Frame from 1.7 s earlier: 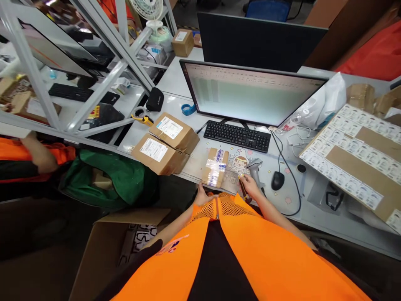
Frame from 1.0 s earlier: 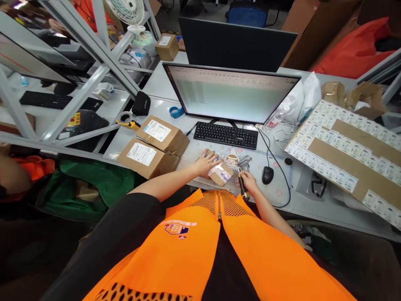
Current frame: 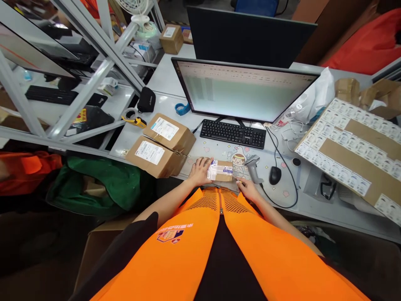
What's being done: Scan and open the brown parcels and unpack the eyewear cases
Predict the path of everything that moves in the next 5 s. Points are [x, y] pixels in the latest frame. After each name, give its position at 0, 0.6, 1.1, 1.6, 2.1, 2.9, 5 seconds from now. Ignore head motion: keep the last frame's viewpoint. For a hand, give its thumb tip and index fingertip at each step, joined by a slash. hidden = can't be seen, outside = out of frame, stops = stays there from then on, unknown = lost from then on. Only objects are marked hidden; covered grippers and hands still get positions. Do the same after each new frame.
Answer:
small brown parcel with blue-printed tape: [219, 171] [209, 169] [218, 171] [214, 172] [211, 168] [212, 172] hidden
left hand: [212, 181]/[213, 157] [206, 180]/[205, 155] [207, 175]/[209, 160] [211, 167]/[214, 163] [214, 154]/[213, 155] [212, 155]/[217, 153] unknown

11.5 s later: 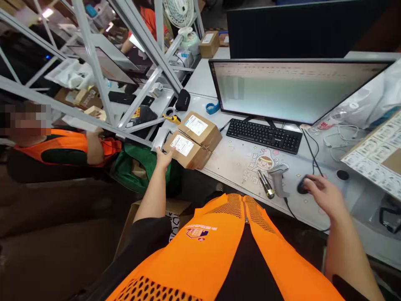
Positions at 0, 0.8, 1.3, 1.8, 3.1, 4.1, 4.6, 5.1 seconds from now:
brown parcel with white label and clear tape: [187, 150] [187, 168] [247, 172] hidden [232, 164] [230, 169] [231, 167] [232, 165]
yellow and black utility knife: [266, 183] [266, 183] [266, 183] [266, 183] [266, 183] [266, 183] [266, 183] [261, 175]
grey barcode scanner: [278, 178] [278, 178] [278, 178] [279, 172] [266, 179] [283, 165] [282, 168] [282, 171]
black computer mouse: [305, 185] [314, 186] stops
left hand: [175, 147]/[161, 145] [171, 166]/[164, 159] [219, 160]/[220, 151] unknown
right hand: [305, 182]/[304, 180] [210, 173]/[212, 163] [262, 177]/[260, 166] [272, 176]/[279, 171] [270, 190]/[269, 186] [282, 165]/[293, 158] [275, 149]/[277, 146] [260, 177]/[265, 169]

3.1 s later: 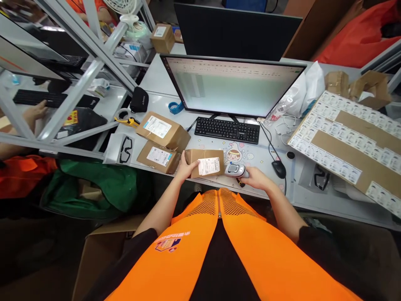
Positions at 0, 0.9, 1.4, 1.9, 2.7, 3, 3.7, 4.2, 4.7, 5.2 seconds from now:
yellow and black utility knife: [236, 174] [236, 174] [236, 174] [232, 168] [232, 170] [231, 167] [229, 173] [227, 178] [214, 174] [221, 182]
grey barcode scanner: [236, 171] [248, 155] [247, 158] stops
left hand: [199, 161]/[183, 150] [197, 168]/[180, 158] unknown
right hand: [240, 179]/[239, 176] [248, 155]/[256, 148] [241, 142]/[243, 139] [232, 170]/[235, 162] [229, 162]/[229, 159] [232, 166]/[232, 157] [230, 174]/[230, 164] [228, 179]/[229, 170] [216, 161]/[219, 157] [221, 171]/[225, 169]

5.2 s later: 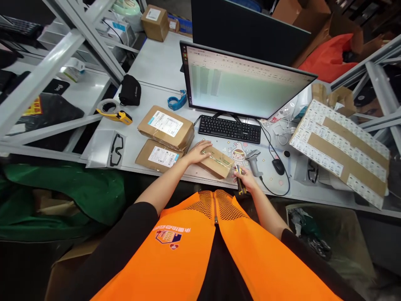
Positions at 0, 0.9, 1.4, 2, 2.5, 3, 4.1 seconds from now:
yellow and black utility knife: [240, 181] [241, 174] [241, 174] [241, 179] [244, 160] hidden [249, 169]
left hand: [210, 155]/[213, 147] [205, 156]/[207, 152] [205, 156]/[207, 152] [205, 156]/[207, 152] [205, 162]/[201, 147] [204, 165]/[198, 151] [213, 149]/[210, 151]
right hand: [233, 170]/[234, 168] [232, 162]/[231, 161] [233, 162]/[232, 161] [231, 173]/[230, 168] [238, 163]/[239, 161] unknown

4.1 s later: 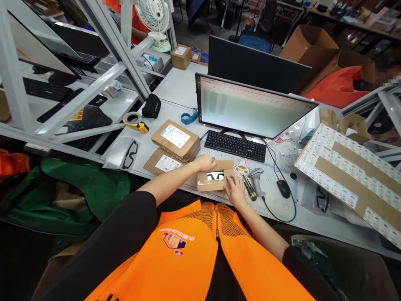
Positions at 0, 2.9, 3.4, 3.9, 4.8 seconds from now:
grey barcode scanner: [256, 179] [256, 179] [256, 179] [256, 179] [254, 190]
white and grey eyewear box: [215, 176] hidden hidden [224, 181] [216, 174]

